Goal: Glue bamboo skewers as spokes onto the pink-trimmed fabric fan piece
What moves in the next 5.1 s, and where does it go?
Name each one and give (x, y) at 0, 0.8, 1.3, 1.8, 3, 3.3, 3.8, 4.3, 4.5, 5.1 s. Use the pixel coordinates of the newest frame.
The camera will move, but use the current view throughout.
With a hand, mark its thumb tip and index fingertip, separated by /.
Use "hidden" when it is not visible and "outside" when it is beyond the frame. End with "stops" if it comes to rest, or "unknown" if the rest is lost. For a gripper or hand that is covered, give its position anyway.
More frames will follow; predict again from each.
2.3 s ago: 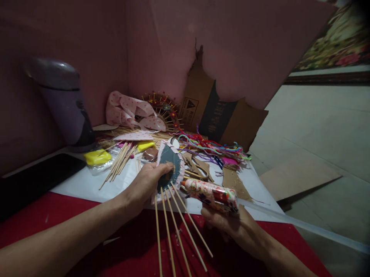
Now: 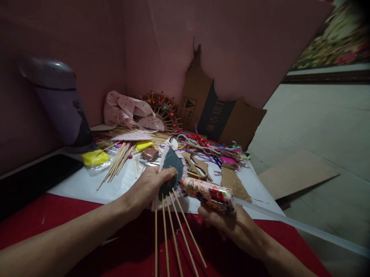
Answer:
pink-trimmed fan piece with spokes: (171, 171) (168, 169) (169, 169) (169, 169) (161, 161) (164, 165) (169, 183) (166, 171) (167, 171) (171, 179)
floral hot glue gun: (210, 195) (213, 196) (213, 195) (215, 192) (237, 191) (231, 195) stops
left hand: (177, 169)/(173, 185) (174, 165)/(175, 178) (173, 165)/(173, 177) (173, 166)/(168, 178) (169, 159)/(166, 167) (169, 162)/(168, 174) (171, 172)/(167, 176) (167, 168)/(172, 167) (168, 168)/(172, 167) (170, 171)/(173, 172)
right hand: (203, 211)/(205, 220) (205, 211)/(202, 215) (204, 212)/(203, 215) (203, 207)/(202, 209) (243, 200)/(241, 194) (225, 167)/(226, 170) (122, 157)/(122, 160) (124, 135)/(127, 139) (136, 116)/(135, 118) (133, 158)/(130, 162)

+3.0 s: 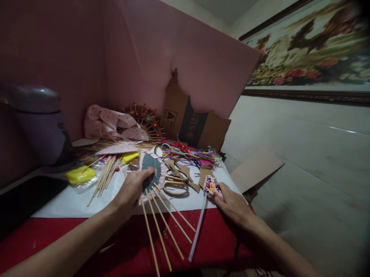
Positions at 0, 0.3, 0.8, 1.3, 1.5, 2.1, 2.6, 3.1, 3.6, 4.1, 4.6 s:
pink-trimmed fan piece with spokes: (151, 172) (154, 175) (159, 190) (155, 180) (157, 179) (160, 186) (151, 174) (156, 170) stops
bamboo skewer: hidden hidden hidden hidden hidden hidden (128, 114) (184, 179) (185, 184) (183, 184) (182, 185)
bamboo skewer: hidden hidden hidden hidden hidden hidden (122, 109) (235, 189) (219, 184) (217, 182) (213, 184)
left hand: (158, 170)/(156, 177) (159, 172)/(158, 182) (160, 180)/(157, 184) (156, 177)/(160, 176) (157, 176)/(160, 175) (159, 179)/(161, 180) (155, 170)/(158, 176) (161, 166)/(162, 175) (164, 171)/(166, 180) stops
right hand: (217, 195)/(216, 190) (201, 171)/(203, 173) (112, 172)/(112, 174) (114, 151)/(117, 154) (126, 134)/(125, 136) (123, 171)/(120, 175) (138, 125)/(133, 123) (205, 181)/(200, 180) (199, 181)/(192, 193) (198, 180)/(192, 193) (194, 182)/(189, 194)

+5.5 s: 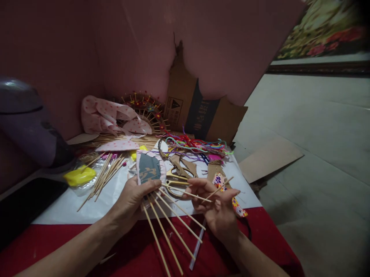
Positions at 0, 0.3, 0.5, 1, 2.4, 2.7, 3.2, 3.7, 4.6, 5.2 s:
pink-trimmed fan piece with spokes: (150, 174) (147, 171) (148, 171) (151, 173) (148, 172) (148, 172) (148, 173) (165, 179) (167, 182) (161, 178)
bamboo skewer: (187, 193) (183, 187) (183, 186) (183, 197) (181, 194) (182, 195) (181, 199) (199, 218) (200, 218) (195, 214)
bamboo skewer: (217, 190) (225, 186) (219, 192) (218, 197) (223, 197) (222, 197) (222, 192) (220, 192) (202, 195) (197, 195)
left hand: (163, 181)/(159, 181) (161, 177)/(154, 177) (162, 177)/(155, 178) (163, 181)/(157, 179) (160, 178)/(155, 176) (160, 178)/(155, 177) (160, 180)/(154, 178) (174, 191)/(173, 193) (174, 196)/(180, 188) (171, 186)/(172, 187)
right hand: (232, 188)/(191, 186) (217, 185)/(198, 188) (204, 193)/(193, 186) (186, 197)/(182, 197) (199, 192)/(193, 199) (201, 193)/(193, 201) (209, 186)/(197, 197) (204, 189)/(199, 195) (190, 194)/(190, 193) (184, 195)/(183, 194)

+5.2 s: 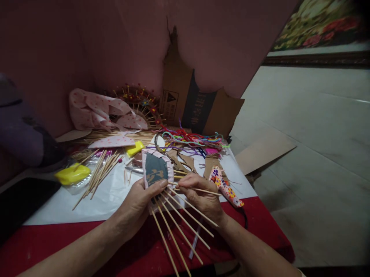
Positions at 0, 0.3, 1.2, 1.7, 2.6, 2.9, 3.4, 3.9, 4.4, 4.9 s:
pink-trimmed fan piece with spokes: (158, 173) (156, 172) (142, 167) (145, 166) (140, 166) (136, 164) (135, 164) (137, 165) (142, 163) (147, 164)
bamboo skewer: (193, 207) (190, 207) (178, 191) (180, 192) (175, 190) (172, 183) (171, 181) (171, 183) (182, 185) (182, 191)
bamboo skewer: (195, 189) (194, 189) (180, 178) (175, 177) (177, 177) (173, 174) (172, 172) (174, 174) (182, 174) (183, 174)
left hand: (168, 181)/(170, 181) (168, 181)/(168, 181) (157, 174)/(152, 174) (155, 173)/(158, 179) (153, 173)/(152, 176) (149, 172)/(149, 173) (148, 171)/(148, 172) (150, 171)/(149, 171) (157, 171)/(158, 171) (158, 172)/(165, 175)
right hand: (181, 189)/(181, 188) (180, 189)/(178, 188) (189, 187)/(189, 178) (189, 182)/(183, 182) (191, 185)/(186, 175) (189, 188)/(187, 175) (197, 179)/(192, 172) (214, 169)/(191, 173) (234, 166)/(200, 166) (228, 159)/(213, 157)

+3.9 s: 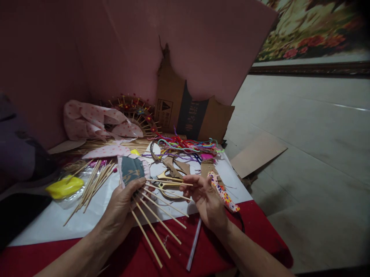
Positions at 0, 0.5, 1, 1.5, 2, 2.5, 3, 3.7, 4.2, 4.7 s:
pink-trimmed fan piece with spokes: (133, 175) (138, 172) (143, 174) (150, 178) (161, 181) (169, 179) (172, 175) (171, 176) (167, 178) (166, 179)
bamboo skewer: (168, 192) (178, 193) (178, 199) (184, 213) (191, 206) (199, 203) (199, 201) (199, 199) (194, 203) (189, 201)
bamboo skewer: (169, 182) (178, 182) (179, 181) (187, 193) (198, 196) (205, 195) (205, 192) (205, 190) (201, 195) (196, 195)
left hand: (146, 180)/(145, 180) (153, 180)/(154, 180) (154, 181)/(161, 184) (160, 187)/(166, 194) (149, 174)/(160, 175) (141, 172)/(136, 191) (131, 169)/(126, 173) (143, 172)/(135, 185) (153, 186)/(151, 187) (154, 188)/(151, 185)
right hand: (208, 176)/(186, 180) (227, 172)/(195, 173) (221, 166)/(206, 164) (161, 175)/(174, 185) (171, 176)/(182, 187) (178, 175)/(187, 185) (179, 172)/(188, 181) (178, 172)/(183, 182) (177, 176)/(185, 186) (177, 177)/(181, 188)

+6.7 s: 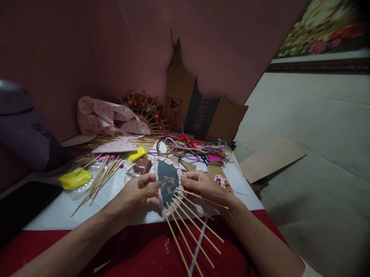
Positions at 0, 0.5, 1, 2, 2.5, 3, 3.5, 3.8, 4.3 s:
pink-trimmed fan piece with spokes: (168, 181) (167, 179) (159, 183) (143, 175) stops
bamboo skewer: (194, 205) (193, 207) (194, 205) (174, 185) (172, 185) (174, 184) (172, 188) (174, 190) (174, 192)
bamboo skewer: (202, 198) (201, 198) (199, 193) (182, 179) (180, 180) (179, 177) (173, 182) stops
left hand: (163, 183)/(167, 179) (166, 188)/(168, 183) (164, 186)/(166, 180) (152, 175)/(151, 172) (153, 179)/(153, 171) (154, 179)/(153, 173) (155, 180)/(152, 171) (155, 180)/(151, 172) (154, 180)/(153, 178)
right hand: (181, 179)/(184, 190) (182, 177)/(180, 192) (195, 160)/(180, 186) (185, 185)/(188, 188) (183, 186)/(186, 189) (189, 174)/(183, 178) (187, 178)/(181, 178) (184, 184)/(182, 184) (184, 187)/(181, 187)

